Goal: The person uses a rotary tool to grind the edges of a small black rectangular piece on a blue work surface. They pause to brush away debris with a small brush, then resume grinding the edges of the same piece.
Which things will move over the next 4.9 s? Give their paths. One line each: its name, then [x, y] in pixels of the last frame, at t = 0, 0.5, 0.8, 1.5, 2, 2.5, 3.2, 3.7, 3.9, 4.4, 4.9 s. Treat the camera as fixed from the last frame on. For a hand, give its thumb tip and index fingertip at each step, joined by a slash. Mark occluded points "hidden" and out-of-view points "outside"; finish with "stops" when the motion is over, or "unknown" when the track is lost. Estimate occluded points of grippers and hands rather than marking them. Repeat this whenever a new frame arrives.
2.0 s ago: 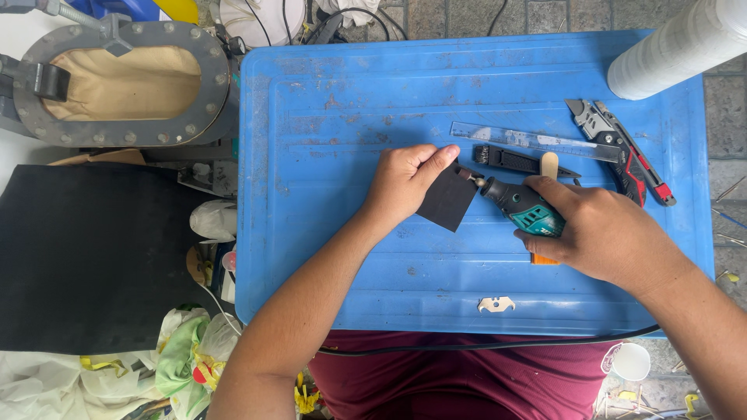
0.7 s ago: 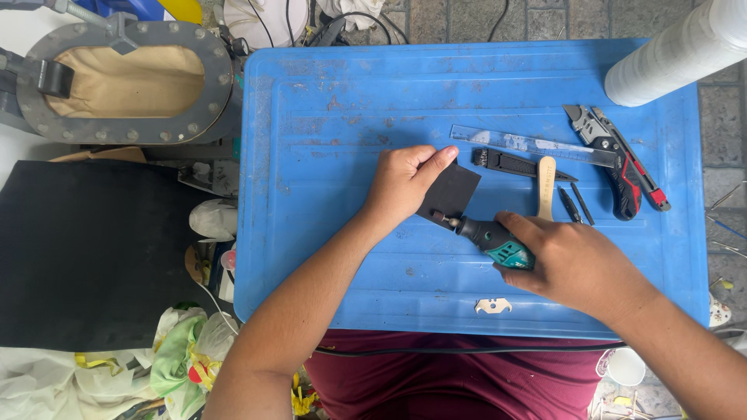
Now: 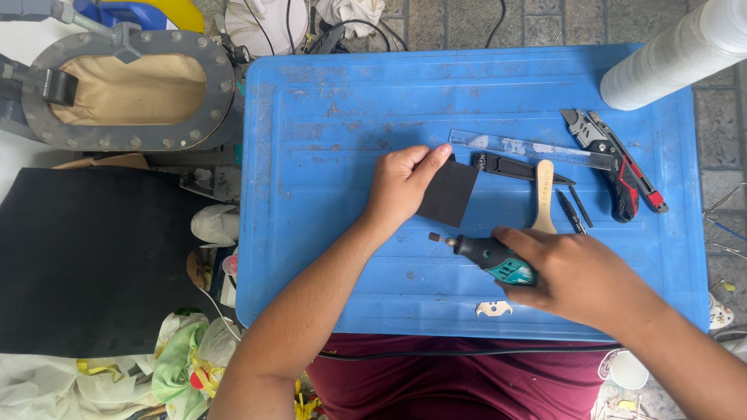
teal and black rotary tool: [501, 261] [560, 228] [551, 224] [530, 219] [528, 219] [519, 231] [519, 232] [505, 250] [506, 243] [503, 251] [530, 228]
small black rectangular piece: [447, 192] [434, 179] [440, 182] [440, 198] [439, 197] [440, 198] [438, 195] [439, 194] [439, 194] [440, 192] [445, 196]
left hand: [446, 147]/[426, 177] [440, 169]/[440, 157] [430, 164]/[432, 164] [444, 158]/[432, 180] [443, 158]/[431, 180] [442, 158]/[426, 183] [438, 154]/[426, 179] [438, 152]/[424, 178] [438, 152]/[424, 178] [438, 150]/[424, 177] [444, 153]/[430, 175]
right hand: [503, 291]/[497, 228] [542, 258]/[563, 204] [533, 256]/[552, 200] [520, 258]/[531, 191] [518, 257]/[528, 190] [511, 265]/[519, 200] [509, 270]/[513, 205] [501, 281]/[502, 216] [499, 281]/[502, 215] [499, 284]/[501, 220] [516, 266]/[526, 201]

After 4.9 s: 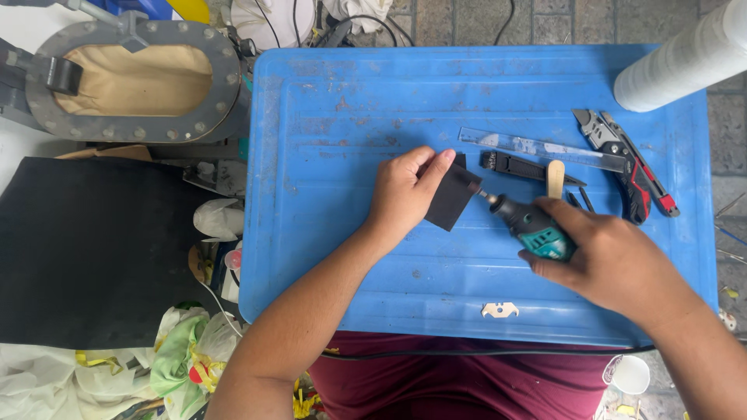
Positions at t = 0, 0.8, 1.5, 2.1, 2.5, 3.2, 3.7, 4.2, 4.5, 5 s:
teal and black rotary tool: [536, 230] [517, 239] [511, 250] [526, 241] [530, 218] [513, 237] [503, 252] [500, 250] [526, 224] [514, 232]
right hand: [522, 268]/[533, 202] [511, 270]/[515, 204] [504, 283]/[507, 218] [514, 276]/[518, 211] [517, 254]/[529, 192] [504, 271]/[510, 210] [500, 281]/[500, 216] [497, 284]/[495, 220] [513, 263]/[521, 197] [506, 269]/[509, 205]

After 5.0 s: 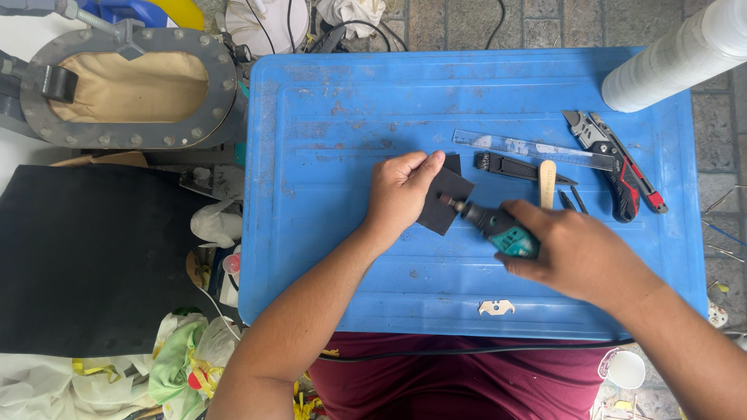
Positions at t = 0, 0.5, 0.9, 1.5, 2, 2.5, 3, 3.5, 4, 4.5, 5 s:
teal and black rotary tool: [508, 232] [553, 226] [565, 230] [534, 225] [527, 225] [522, 222] [517, 234] [508, 247] [500, 264] [512, 258] [519, 225]
small black rectangular piece: [442, 201] [356, 147] stops
small black rectangular piece: [452, 162] [452, 162] [442, 178] [442, 204] [442, 204] [434, 206] [434, 205] [433, 206] [432, 209] stops
left hand: [439, 154]/[422, 185] [358, 121]/[339, 112] [462, 201]/[450, 151] [454, 169]/[436, 186] [454, 170]/[438, 188] [453, 170]/[438, 187] [451, 168]/[437, 188] stops
right hand: [501, 269]/[502, 207] [527, 259]/[545, 205] [539, 256]/[556, 207] [520, 258]/[531, 198] [515, 257]/[526, 199] [510, 257]/[522, 199] [504, 267]/[513, 210] [500, 278]/[503, 218] [493, 291]/[495, 231] [505, 287]/[507, 226] [506, 256]/[521, 202]

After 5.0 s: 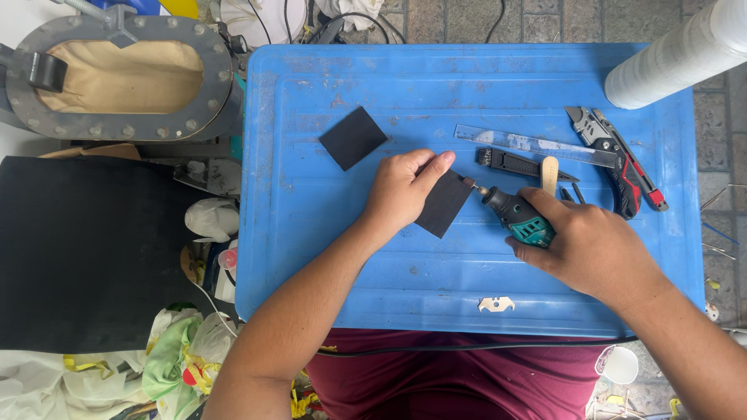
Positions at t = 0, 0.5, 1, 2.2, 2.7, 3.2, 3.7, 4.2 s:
teal and black rotary tool: [523, 219] [514, 226] [514, 226] [501, 244] [490, 261] [521, 220] [507, 231] [506, 233]
left hand: [451, 156]/[437, 179] [451, 156]/[436, 179] [448, 154]/[436, 177] [446, 154]/[434, 178] [446, 152]/[432, 179] [450, 155]/[422, 187] stops
right hand: [509, 251]/[524, 196] [506, 256]/[514, 198] [501, 260]/[509, 201] [491, 280]/[495, 219] [485, 292]/[486, 233] [505, 254]/[518, 198] [496, 264]/[501, 205] [493, 270]/[497, 212]

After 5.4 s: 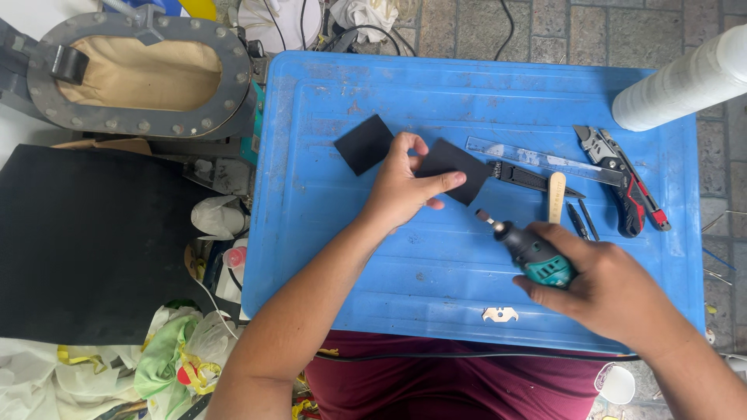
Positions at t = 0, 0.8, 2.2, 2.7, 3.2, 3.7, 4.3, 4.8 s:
teal and black rotary tool: [538, 258] [550, 240] [528, 232] [525, 229] [510, 247] [510, 246] [504, 254] [494, 269]
small black rectangular piece: [452, 171] [442, 188] [442, 204] [443, 206] [443, 205] [444, 199] stops
left hand: [459, 173]/[434, 154] [454, 171]/[450, 166] [459, 166]/[443, 184] [459, 167]/[446, 183] [458, 165]/[445, 182] [455, 160]/[443, 177] stops
right hand: [517, 289]/[529, 231] [526, 272]/[546, 218] [511, 263]/[528, 211] [506, 265]/[522, 209] [501, 273]/[512, 217] [494, 278]/[505, 224] [489, 287]/[496, 230] [484, 302]/[488, 243]

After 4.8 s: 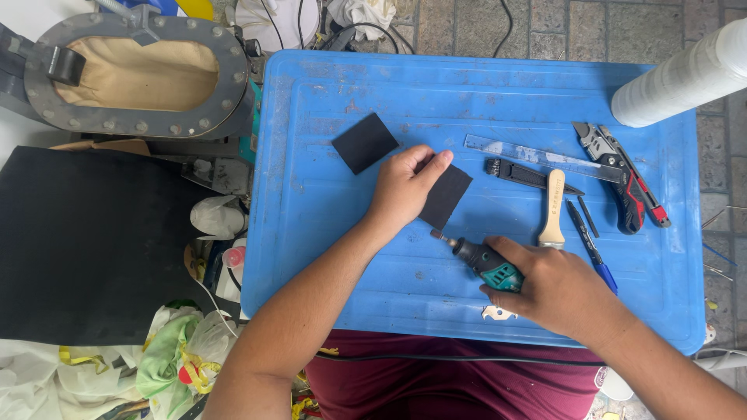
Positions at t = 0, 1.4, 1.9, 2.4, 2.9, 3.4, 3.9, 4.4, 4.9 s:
teal and black rotary tool: [493, 267] [516, 232] [505, 235] [490, 254] [488, 254] [524, 230] [515, 225] [504, 237] [492, 245]
left hand: [449, 156]/[439, 175] [454, 159]/[442, 180] [452, 158]/[439, 181] [449, 158]/[438, 181] [449, 157]/[439, 180] [452, 158]/[429, 186] [453, 158]/[426, 189] [449, 156]/[431, 188] [446, 156]/[434, 185]
right hand: [483, 299]/[486, 240] [497, 266]/[508, 213] [490, 268]/[499, 217] [480, 284]/[486, 230] [475, 287]/[481, 234] [505, 266]/[516, 212] [499, 259]/[512, 203] [487, 269]/[497, 216] [480, 279]/[486, 225]

